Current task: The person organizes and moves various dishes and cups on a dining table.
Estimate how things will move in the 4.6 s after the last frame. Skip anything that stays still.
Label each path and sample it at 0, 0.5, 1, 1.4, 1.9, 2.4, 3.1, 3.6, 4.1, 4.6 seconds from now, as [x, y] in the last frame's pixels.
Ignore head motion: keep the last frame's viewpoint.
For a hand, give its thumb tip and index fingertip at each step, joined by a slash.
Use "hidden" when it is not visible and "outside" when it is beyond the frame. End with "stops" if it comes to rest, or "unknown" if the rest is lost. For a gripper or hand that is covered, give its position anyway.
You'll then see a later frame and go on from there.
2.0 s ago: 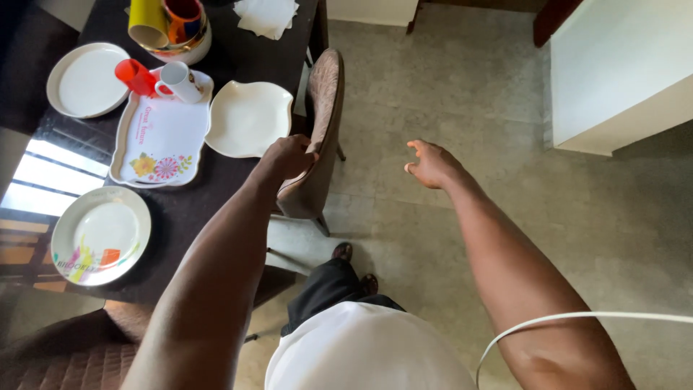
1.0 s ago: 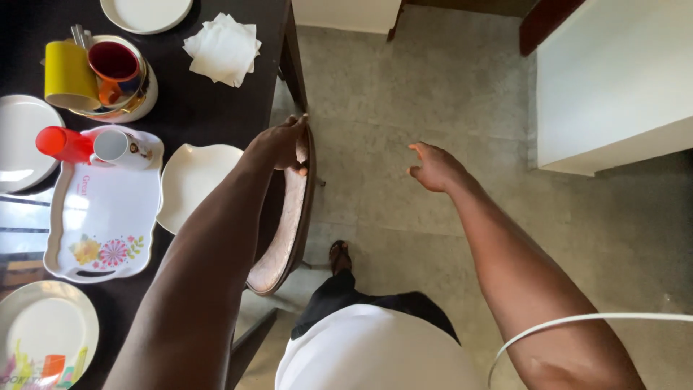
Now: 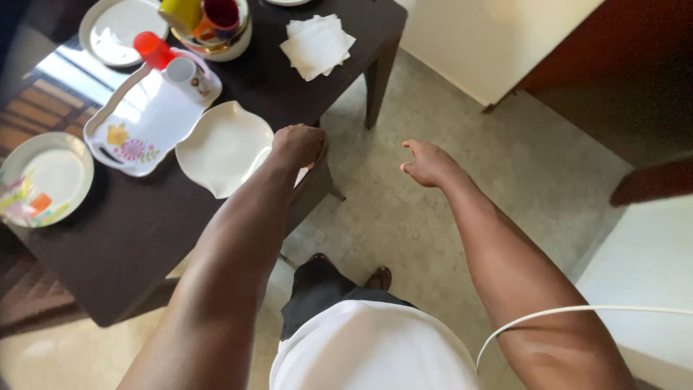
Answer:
left hand: [308, 160]/[318, 145] [306, 167]/[301, 129] [306, 169]/[297, 129] [271, 159]/[254, 142] [253, 118]/[231, 114] [261, 105]/[237, 107] [245, 92]/[228, 96] [222, 82]/[206, 95] [215, 96]/[204, 116] [210, 97]/[200, 119]
right hand: [404, 168]/[407, 143] [388, 147]/[387, 123] [340, 109]/[338, 87] [296, 118]/[288, 98] [303, 87]/[291, 71] [305, 83]/[290, 72] [290, 82]/[280, 72] [226, 60]/[209, 49] [194, 67]/[169, 36] [190, 77]/[170, 51]

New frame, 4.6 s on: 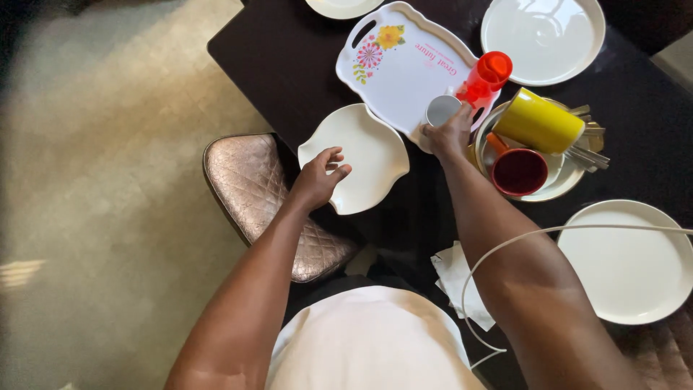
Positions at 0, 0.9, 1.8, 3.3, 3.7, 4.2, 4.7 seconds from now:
white printed mug: [443, 113] [390, 128] [284, 136] [286, 100] [287, 93] [296, 95] [303, 94]
left hand: [350, 167]/[338, 149] [364, 138]/[364, 132] [245, 124]/[270, 124] [267, 100]/[283, 93] [265, 85]/[282, 84] [282, 76]/[291, 80] [290, 74]/[299, 79]
right hand: [422, 128]/[459, 104] [364, 142]/[401, 120] [266, 162]/[285, 135] [267, 127]/[268, 138] [244, 109]/[257, 114] [282, 131]/[294, 137] [301, 137]/[318, 138]

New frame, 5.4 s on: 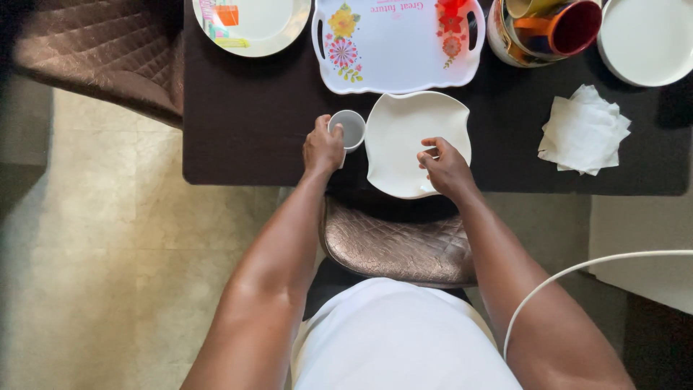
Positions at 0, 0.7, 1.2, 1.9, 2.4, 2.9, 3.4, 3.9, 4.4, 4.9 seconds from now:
left hand: [338, 123]/[326, 117] [394, 183]/[377, 177] [395, 175]/[373, 150] [393, 185]/[373, 155] [381, 186]/[370, 158] [382, 187]/[368, 155] [383, 187]/[372, 161] [382, 187]/[370, 157] stops
right hand: [420, 154]/[424, 144] [462, 180]/[469, 161] [462, 173]/[480, 144] [468, 178]/[475, 156] [463, 180]/[468, 163] [463, 182]/[467, 165] [463, 183]/[467, 169] [463, 181]/[478, 153] [466, 191]/[484, 158] [462, 185]/[477, 160]

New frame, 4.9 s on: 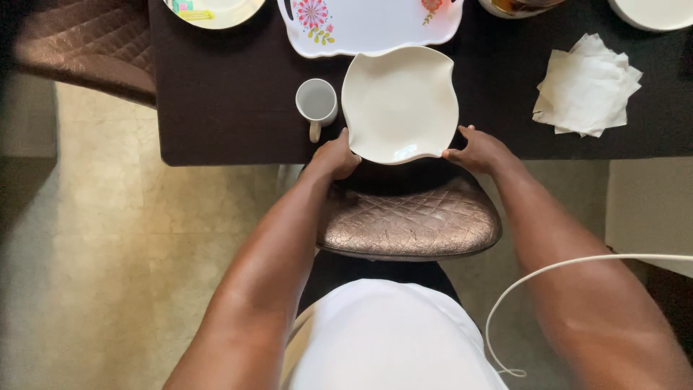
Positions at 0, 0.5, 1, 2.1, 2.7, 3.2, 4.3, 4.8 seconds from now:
left hand: [357, 157]/[345, 127] [354, 162]/[340, 119] [347, 160]/[342, 118] [309, 140]/[304, 136] [304, 135]/[300, 129] [293, 127]/[283, 114] [364, 161]/[344, 148] [360, 158]/[345, 145]
right hand: [443, 154]/[461, 127] [442, 145]/[460, 132] [442, 149]/[448, 151] [332, 131]/[325, 100] [325, 144]/[324, 98] [343, 135]/[350, 92] [436, 153]/[461, 118] [436, 153]/[460, 119]

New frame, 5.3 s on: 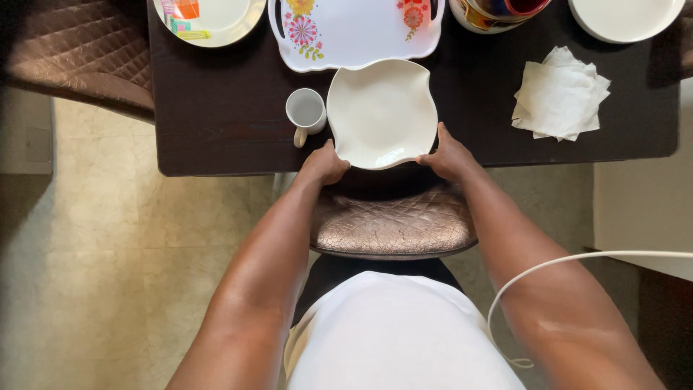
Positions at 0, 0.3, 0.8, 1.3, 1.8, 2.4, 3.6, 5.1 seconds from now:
left hand: [345, 163]/[330, 144] [344, 161]/[331, 143] [342, 162]/[329, 140] [350, 171]/[328, 139] [354, 170]/[328, 140] [358, 174]/[328, 143] [355, 162]/[341, 142] [478, 90]/[462, 63]
right hand: [416, 159]/[443, 123] [435, 173]/[447, 138] [440, 179]/[445, 135] [445, 179]/[449, 134] [443, 164]/[452, 155] [451, 169]/[448, 136] [449, 167]/[449, 136] [561, 44]/[551, 58]

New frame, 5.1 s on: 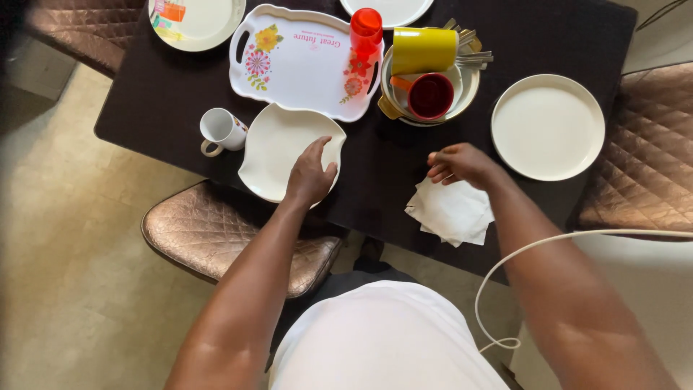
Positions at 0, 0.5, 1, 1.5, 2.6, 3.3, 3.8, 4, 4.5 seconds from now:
yellow mug: [424, 51] [424, 51] [419, 52] [419, 55] [423, 37] [431, 34] [423, 11] [397, 22] [321, 92]
left hand: [334, 164]/[327, 136] [390, 103]/[373, 74] [419, 81]/[390, 40] [419, 74]/[391, 42] [408, 51]/[382, 24] [417, 45]/[391, 19] [397, 29]/[375, 5] [363, 36]/[352, 10] [311, 84]/[309, 76]
right hand: [433, 154]/[430, 163] [474, 77]/[472, 86] [451, 43]/[465, 38] [443, 31]/[449, 28] [450, 20]/[459, 14] [460, 11]/[461, 8] outside [417, 19]/outside [335, 115]/[359, 93]

